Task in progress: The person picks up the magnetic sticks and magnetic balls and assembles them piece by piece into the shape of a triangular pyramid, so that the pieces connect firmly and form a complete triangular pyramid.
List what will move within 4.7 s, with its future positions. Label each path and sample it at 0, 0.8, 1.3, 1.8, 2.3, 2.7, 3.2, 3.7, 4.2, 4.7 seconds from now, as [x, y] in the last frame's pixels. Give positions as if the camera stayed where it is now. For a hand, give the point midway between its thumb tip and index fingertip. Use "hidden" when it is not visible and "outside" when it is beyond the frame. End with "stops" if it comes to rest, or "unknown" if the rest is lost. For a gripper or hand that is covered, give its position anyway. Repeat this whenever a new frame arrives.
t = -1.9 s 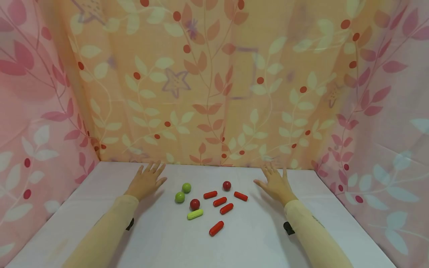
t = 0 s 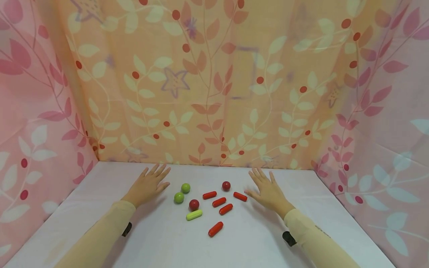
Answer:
right hand: [247, 183] [238, 186] [231, 190] [224, 193] [219, 197] [214, 199] [208, 200] [202, 201] [199, 198] [196, 198]

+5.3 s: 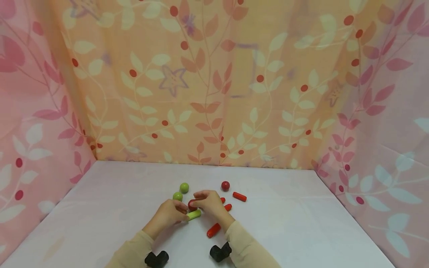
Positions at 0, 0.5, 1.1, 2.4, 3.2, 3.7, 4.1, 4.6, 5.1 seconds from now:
lime green magnetic stick: [193, 215] [193, 215] [194, 212] [200, 199] [201, 200] stops
red magnetic ball: [192, 205] [193, 205] [201, 201] [211, 196] [213, 197] [214, 199] [213, 200] [214, 201] [215, 204]
left hand: [187, 218] [187, 219] [188, 216] [193, 203] stops
right hand: [191, 200] [190, 203] [199, 197] [211, 193] [213, 196] [214, 196] [214, 197] [213, 197] [209, 198]

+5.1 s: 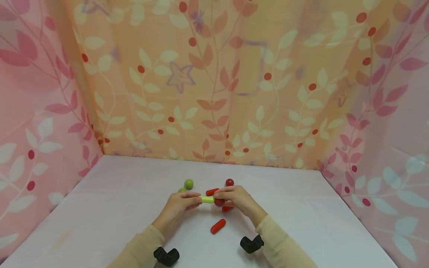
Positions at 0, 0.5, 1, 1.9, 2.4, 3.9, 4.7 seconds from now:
red magnetic ball: [219, 201] [220, 203] [221, 206] [222, 207] [225, 206] stops
green magnetic ball: [182, 191] [182, 191] [182, 191] [182, 191] [182, 194] [193, 198] [201, 197]
left hand: [200, 198] [201, 199] [201, 200] [182, 187] [179, 188] [192, 197] [199, 197]
right hand: [213, 196] [208, 200] [208, 203] [209, 202] [212, 201] stops

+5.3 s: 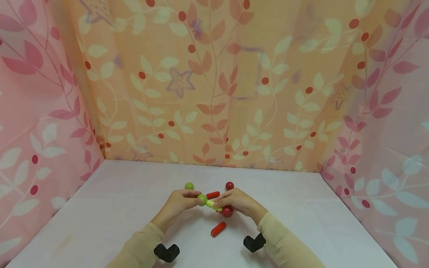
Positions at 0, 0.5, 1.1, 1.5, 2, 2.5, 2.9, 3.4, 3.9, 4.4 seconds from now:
lime green magnetic stick: [214, 206] [215, 207] [218, 207] [223, 205] [228, 205] [229, 205] [230, 205] [230, 206] [228, 205] [226, 206]
red magnetic ball: [227, 211] [228, 213] [229, 215] [234, 213] [239, 213] stops
green magnetic ball: [202, 199] [203, 200] [206, 199] [211, 196] [217, 195] [219, 196] [219, 196] [219, 197] stops
red magnetic stick: [219, 229] [219, 229] [219, 229] [219, 229] [219, 229] [219, 229] [219, 230] [213, 228] [209, 212] [209, 209]
left hand: [201, 199] [203, 199] [204, 202] [208, 215] [217, 223] [219, 228] [218, 232] [213, 229] [209, 213] [210, 210]
right hand: [212, 205] [212, 205] [214, 204] [218, 202] [224, 202] [226, 202] [226, 202] [226, 203] [224, 203] [222, 202]

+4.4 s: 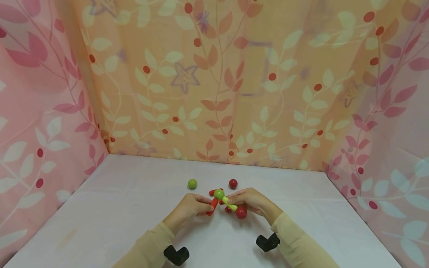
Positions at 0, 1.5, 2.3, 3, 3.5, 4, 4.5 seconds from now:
lime green magnetic stick: [230, 204] [221, 209] [226, 213] [227, 211] [227, 212] [222, 217] [220, 216]
red magnetic ball: [241, 212] [231, 219] [234, 224] [234, 225] [233, 226] [227, 232] [225, 230]
green magnetic ball: [219, 194] [212, 198] [219, 200] [221, 198] [220, 199] [217, 202] [214, 202]
red magnetic stick: [212, 206] [204, 210] [209, 209] [211, 207] [210, 208] [206, 210] [204, 210]
left hand: [213, 208] [204, 212] [210, 209] [211, 207] [210, 208] [205, 211] [203, 211]
right hand: [226, 200] [218, 206] [223, 209] [224, 208] [222, 204] [217, 207] [213, 203]

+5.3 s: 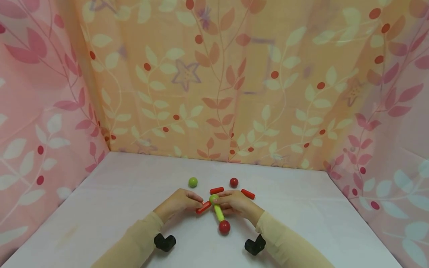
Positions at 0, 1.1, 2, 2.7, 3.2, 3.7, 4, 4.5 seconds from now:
green magnetic ball: [193, 182] [193, 182] [190, 193] [194, 214] [194, 217] [195, 220] stops
left hand: [201, 205] [189, 181] [190, 193] [194, 215] [194, 218] [195, 221] [195, 221] [192, 223]

